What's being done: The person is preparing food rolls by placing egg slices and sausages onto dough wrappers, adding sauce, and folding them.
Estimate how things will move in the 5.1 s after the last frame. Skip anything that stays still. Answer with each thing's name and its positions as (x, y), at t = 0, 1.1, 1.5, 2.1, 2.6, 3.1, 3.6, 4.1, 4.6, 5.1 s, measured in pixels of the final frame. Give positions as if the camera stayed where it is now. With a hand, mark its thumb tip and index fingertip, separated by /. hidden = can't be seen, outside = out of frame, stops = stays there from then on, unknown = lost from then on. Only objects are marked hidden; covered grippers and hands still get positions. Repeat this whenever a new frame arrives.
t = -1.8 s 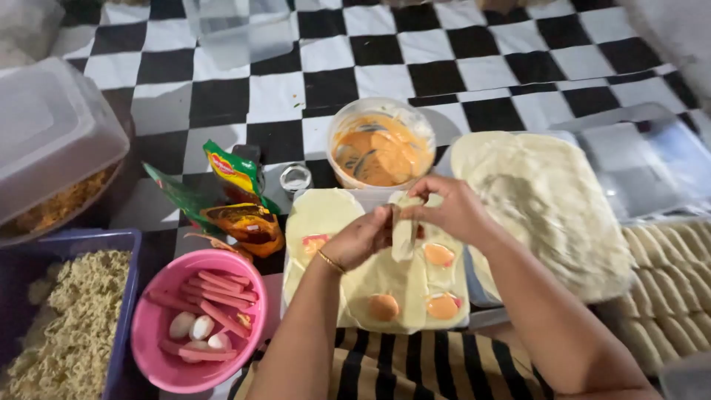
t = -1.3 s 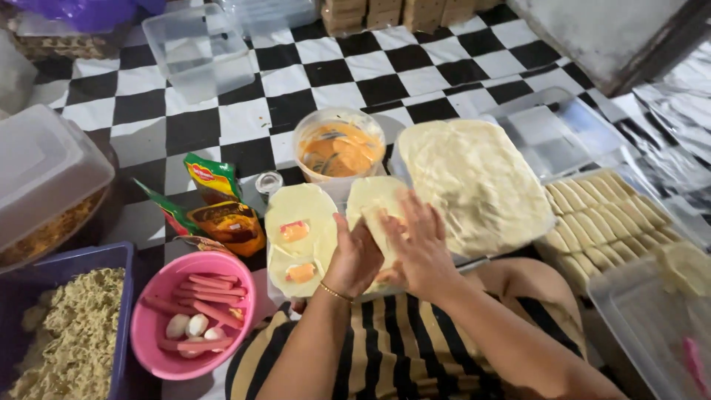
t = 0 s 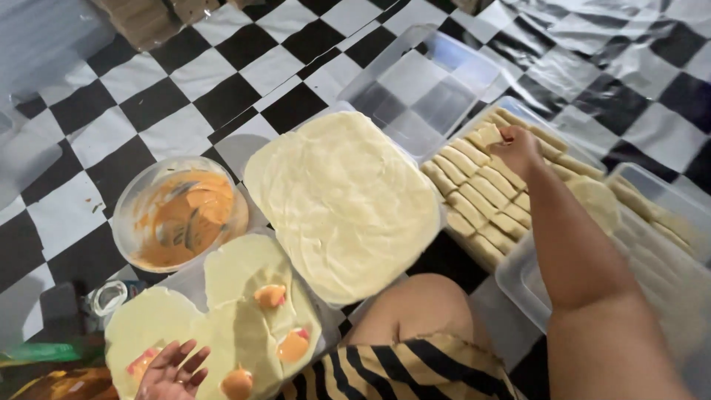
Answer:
dough wrapper with filling: (233, 358) (233, 358) (216, 343) (215, 338) (207, 341) (226, 328) (215, 336) (206, 335) (204, 332) (214, 341)
left hand: (156, 372)/(177, 344) (235, 383)/(204, 380) (239, 369)/(226, 368) (219, 350)/(216, 355) (208, 373)/(209, 375) (216, 370)/(221, 361) (217, 372)/(207, 350) (216, 367)/(223, 358) (226, 368)/(226, 348) (239, 368)/(229, 346)
right hand: (491, 150)/(501, 136) (343, 185)/(330, 170) (252, 369)/(253, 363) (244, 330)/(238, 328) (240, 354)/(229, 345) (272, 303)/(280, 297) (244, 317)/(251, 310) (237, 348)/(240, 343) (226, 342)/(227, 331) (222, 324)/(231, 316)

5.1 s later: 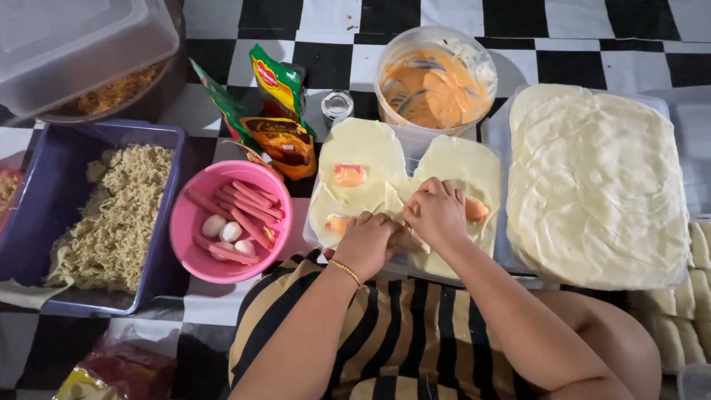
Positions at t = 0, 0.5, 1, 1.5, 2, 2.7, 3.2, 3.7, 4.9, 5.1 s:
dough wrapper with filling: (399, 219) (412, 209) (413, 210) (412, 190) (416, 175) (427, 159) (427, 173) (419, 199) outside outside
left hand: (396, 253)/(396, 231) (398, 239)/(396, 234) (400, 219)/(396, 216) (400, 193)/(402, 194) (400, 174)/(394, 167) (408, 172)/(416, 145) (380, 154)/(436, 160) (363, 171)/(421, 186) (367, 178)/(385, 175) (400, 176)/(416, 173)
right hand: (407, 211)/(415, 212) (421, 248)/(421, 232) (422, 231)/(429, 228) (430, 201)/(429, 203) (437, 181)/(439, 174) (435, 160)/(435, 144) (412, 217)/(423, 151) (434, 222)/(430, 198) outside outside

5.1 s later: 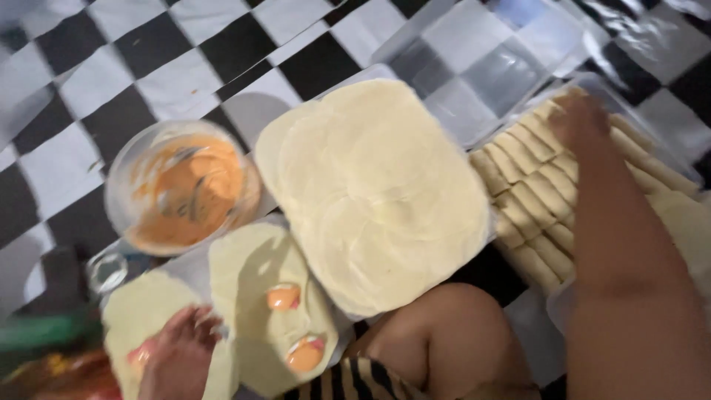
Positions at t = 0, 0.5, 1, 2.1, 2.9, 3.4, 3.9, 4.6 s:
dough wrapper with filling: (264, 280) (264, 280) (240, 293) (151, 363) stops
small sauce spoon: hidden hidden hidden (207, 213) (192, 197) (145, 231) (218, 306) (171, 203)
left hand: (173, 335)/(191, 311) (262, 345)/(252, 335) (250, 328)/(242, 323) (243, 328)/(236, 321) (245, 323)/(239, 316) (247, 324)/(240, 315) (222, 329)/(215, 323) (259, 342)/(253, 338)
right hand: (555, 116)/(558, 104) (292, 275)/(280, 274) (292, 286)/(273, 282) (206, 205)/(223, 200) (210, 195)/(213, 187) (161, 230)/(163, 226) (242, 312)/(234, 307) (189, 200)/(191, 199)

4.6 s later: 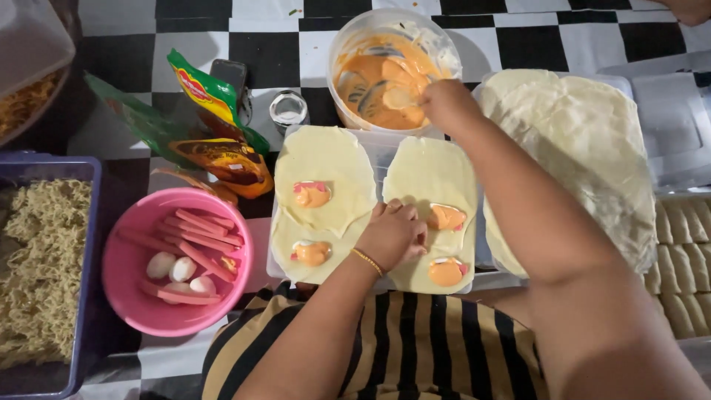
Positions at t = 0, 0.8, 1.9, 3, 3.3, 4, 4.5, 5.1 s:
dough wrapper with filling: (434, 191) (442, 203) (444, 189) (458, 194) stops
left hand: (420, 251)/(417, 244) (422, 236)/(415, 233) (398, 220)/(391, 212) (427, 231)/(425, 204) (430, 236)/(428, 206) (444, 249)/(452, 212) (430, 236)/(432, 200) (431, 206)/(422, 195)
right hand: (426, 107)/(424, 107) (458, 254)/(462, 247) (434, 222)/(434, 215) (462, 216)/(466, 218) (462, 219)/(461, 218) (455, 176)/(464, 179) (454, 206)/(459, 191) (457, 209)/(463, 198)

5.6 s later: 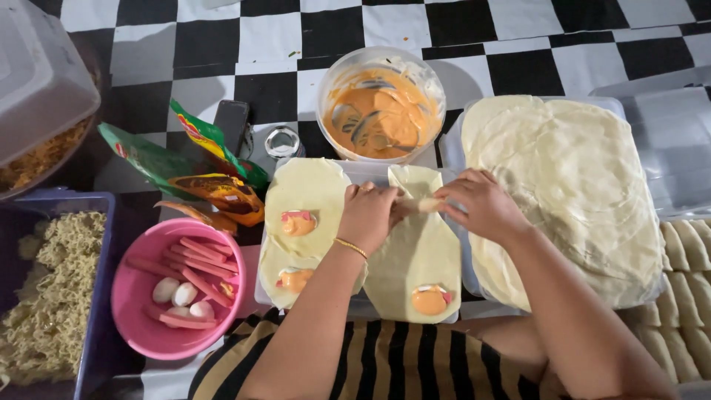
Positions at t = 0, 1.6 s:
dough wrapper with filling: (418, 200) (438, 242)
left hand: (406, 214)/(398, 199) (387, 215)/(446, 209)
right hand: (442, 207)/(440, 195) (452, 260)/(450, 208)

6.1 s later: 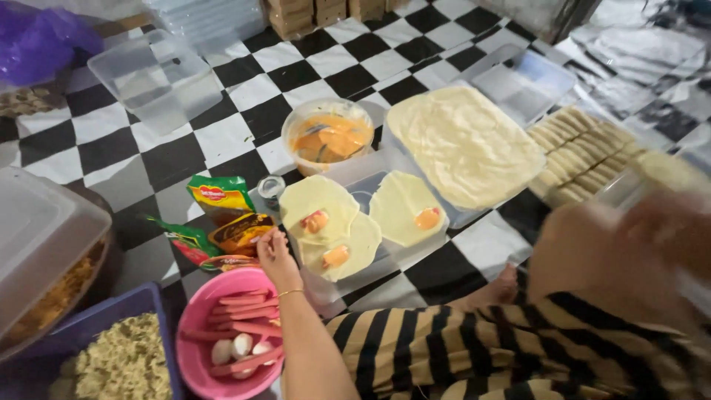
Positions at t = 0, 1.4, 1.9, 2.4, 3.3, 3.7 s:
left hand: (277, 232)/(275, 230) (315, 250)/(306, 247) (322, 240)/(319, 241) (311, 232)/(302, 229) (320, 225)/(319, 223) (333, 236)/(321, 222)
right hand: (628, 298)/(634, 274) (418, 210)/(415, 200) (355, 231)/(357, 229) (324, 229)/(319, 225) (365, 203)/(362, 202) (335, 214)/(329, 213)

